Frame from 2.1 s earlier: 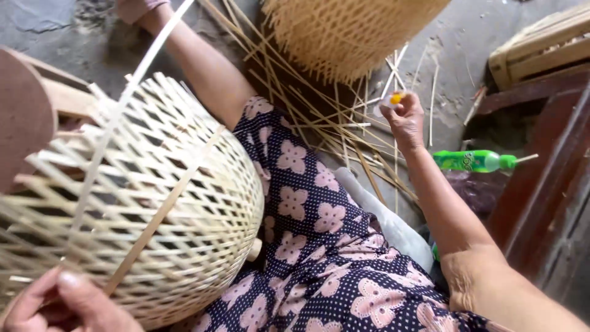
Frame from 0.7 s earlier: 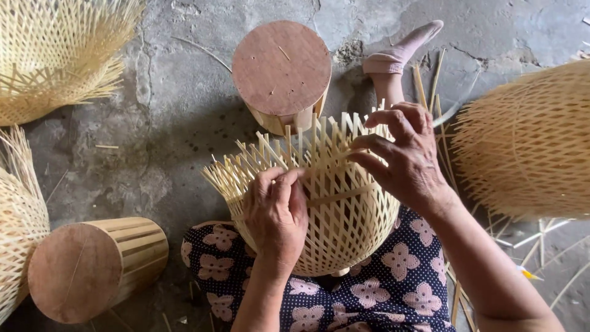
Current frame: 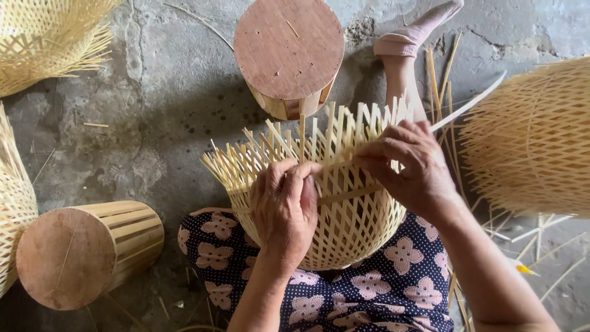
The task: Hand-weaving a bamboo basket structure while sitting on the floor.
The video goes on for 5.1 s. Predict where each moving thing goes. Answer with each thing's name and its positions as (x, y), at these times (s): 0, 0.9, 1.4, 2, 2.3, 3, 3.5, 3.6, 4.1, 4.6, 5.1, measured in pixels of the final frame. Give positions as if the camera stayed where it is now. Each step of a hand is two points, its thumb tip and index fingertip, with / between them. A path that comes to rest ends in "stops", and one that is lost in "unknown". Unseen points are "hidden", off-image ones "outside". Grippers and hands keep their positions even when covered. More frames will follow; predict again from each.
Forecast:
woven bamboo basket: (318, 192) (321, 195) (317, 199) (319, 201) (314, 202) (315, 213) (307, 192) (311, 198) (328, 206) (318, 215) (315, 222)
long thin bamboo strip: (437, 125) (430, 141) (427, 145) (421, 149) (429, 143) (415, 151) (400, 135) (398, 141) (410, 156) (396, 145) (398, 152)
left hand: (312, 174)/(313, 167) (309, 176)/(311, 173) (313, 180)/(318, 175) (304, 180)/(290, 165) (308, 181)/(293, 163) (218, 213)/(217, 205) (198, 221)/(216, 209) (207, 209)/(229, 198) (283, 205)/(273, 194) (300, 205)/(292, 205) (303, 210)/(294, 209)
right hand: (359, 162)/(361, 154) (324, 156)/(325, 136) (319, 163)/(325, 148) (313, 163)/(318, 152) (310, 165)/(316, 160) (444, 160)/(437, 165) (398, 163)/(394, 146) (422, 162)/(403, 143) (436, 169)/(438, 141) (317, 197)/(323, 176) (297, 197)/(314, 183)

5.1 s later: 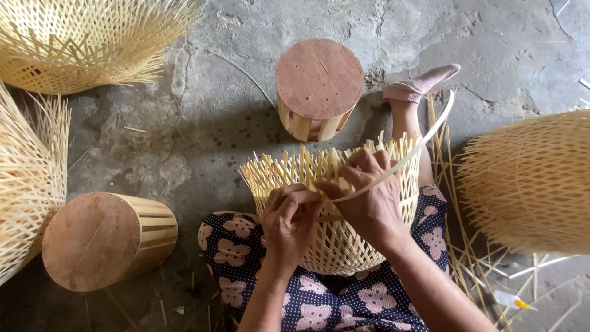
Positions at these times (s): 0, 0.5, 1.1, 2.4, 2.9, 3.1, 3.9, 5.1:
woven bamboo basket: (334, 208) (331, 204) (336, 199) (337, 203) (334, 201) (330, 199) (350, 187) (351, 189)
long thin bamboo strip: (404, 161) (418, 205) (442, 189) (435, 199) (435, 165) (425, 158) (453, 164) (444, 176)
left hand: (323, 200)/(317, 197) (315, 196)/(317, 195) (317, 196)/(307, 182) (345, 198)/(336, 192) (346, 195)/(330, 197) (341, 192)/(332, 193) (338, 196)/(336, 193) (348, 192)/(353, 176)
right hand: (319, 189)/(333, 180) (339, 216)/(343, 204) (378, 183)/(379, 184) (343, 179)/(351, 172) (376, 189)/(372, 189) (372, 201)/(373, 197) (377, 183)/(391, 181) (381, 177)/(381, 165)

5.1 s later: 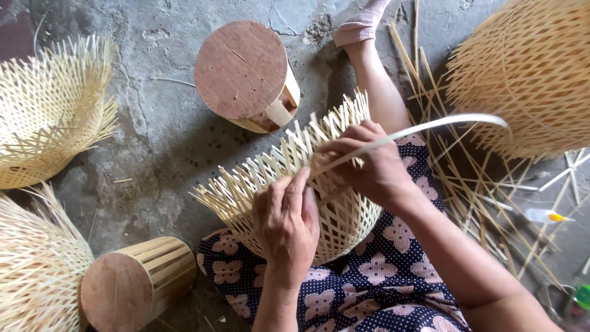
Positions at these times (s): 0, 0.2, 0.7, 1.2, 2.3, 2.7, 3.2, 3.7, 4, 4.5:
woven bamboo basket: (300, 189) (300, 189) (302, 189) (297, 183) (304, 180) (305, 181) (301, 181) stops
long thin bamboo strip: (406, 132) (409, 141) (409, 143) (399, 108) (411, 84) (386, 92) (387, 93) (382, 90) stops
left hand: (306, 188)/(301, 172) (309, 182)/(301, 178) (312, 183)/(302, 177) (307, 177)/(300, 176) (306, 181)/(298, 178) (304, 187)/(314, 172) (310, 187)/(313, 175) (323, 204)/(322, 192) (324, 203)/(321, 189) (319, 210)/(315, 200)
right hand: (331, 162)/(326, 150) (311, 161)/(311, 145) (304, 166)/(304, 155) (336, 179)/(338, 176) (338, 147)/(339, 134) (338, 157)/(342, 150) (332, 157)/(334, 143) (316, 161)/(332, 160) (323, 154)/(335, 157) (311, 167)/(318, 160)

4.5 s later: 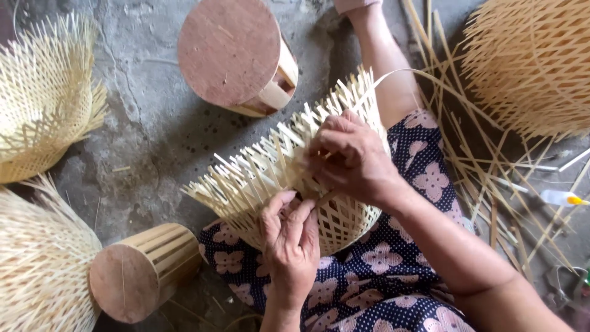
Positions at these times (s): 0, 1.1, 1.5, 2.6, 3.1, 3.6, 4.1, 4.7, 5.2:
woven bamboo basket: (297, 175) (299, 177) (296, 182) (292, 189) (292, 188) (291, 186) (293, 180) (301, 190) (292, 199)
long thin bamboo strip: (383, 77) (386, 94) (389, 106) (382, 112) (382, 112) (371, 118) (371, 116) (382, 122) (374, 125)
left hand: (316, 210)/(312, 200) (313, 191)/(301, 179) (310, 192)/(319, 180) (309, 201)/(289, 189) (303, 197)/(292, 188) (310, 197)/(312, 187) (310, 195)/(309, 188) (288, 206)/(277, 202) (295, 205)/(273, 188)
right hand: (306, 165)/(314, 157) (332, 163)/(346, 159) (322, 164)/(326, 158) (328, 159)/(333, 150) (333, 158)/(337, 144) (345, 198)/(345, 185) (336, 199)/(334, 183) (347, 174)/(348, 167) (297, 176)/(297, 160)

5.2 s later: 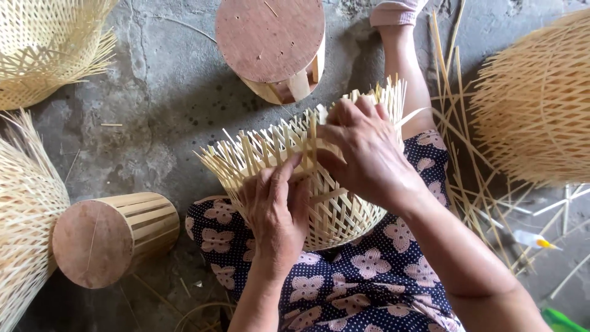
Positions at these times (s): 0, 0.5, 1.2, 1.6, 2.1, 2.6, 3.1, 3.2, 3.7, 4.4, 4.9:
woven bamboo basket: (309, 173) (304, 182) (300, 187) (295, 184) (297, 185) (289, 188) (284, 193) (289, 191) (280, 193) (286, 187) (309, 175)
long thin bamboo strip: (407, 117) (400, 123) (388, 128) (382, 129) (376, 129) (361, 137) (350, 149) (356, 148) (339, 156) (355, 144) (395, 119)
left hand: (308, 181)/(295, 157) (311, 178)/(301, 179) (317, 181)/(280, 165) (316, 182)/(268, 165) (314, 184)/(259, 169) (306, 182)/(249, 182) (301, 187)/(234, 181) (301, 187)/(236, 178) (297, 184)/(221, 180) (269, 182)/(233, 170) (234, 194)/(230, 186)
right hand: (318, 152)/(322, 137) (311, 154)/(315, 136) (299, 174)/(302, 154) (287, 166)/(288, 151) (273, 164)/(276, 148) (266, 168)/(272, 154) (258, 182)/(267, 169) (263, 170)/(270, 159) (250, 186)/(258, 171) (251, 167)/(249, 139) (411, 130)/(413, 121)

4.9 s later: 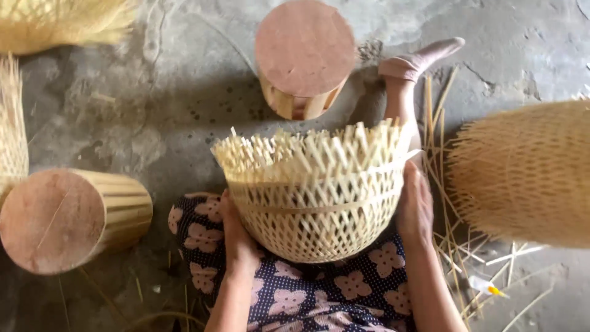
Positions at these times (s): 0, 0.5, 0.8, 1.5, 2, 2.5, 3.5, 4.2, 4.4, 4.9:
woven bamboo basket: (315, 196) (312, 194) (320, 192) (331, 199) (327, 203) (321, 205) (324, 207) (322, 206) (322, 205) (331, 203)
long thin bamboo strip: (404, 159) (409, 163) (413, 158) (426, 169) (420, 171) (422, 191) (416, 137) (465, 170) (432, 156) (429, 153)
left hand: (238, 201)/(231, 193) (253, 187)/(250, 180) (241, 203)/(242, 197) (310, 216)/(296, 194) (321, 201)/(318, 188) (317, 200)/(314, 197) (313, 196)/(314, 193) (314, 199)/(312, 190) (322, 202)/(325, 196) (326, 199)/(326, 205)
right hand: (414, 171)/(411, 165) (418, 177)/(411, 156) (381, 192)/(412, 161) (386, 182)/(379, 185) (355, 189)/(361, 168) (328, 181)/(337, 168) (343, 196)/(355, 179) (369, 184)/(374, 182) (361, 182)/(363, 176) (361, 180)/(364, 177)

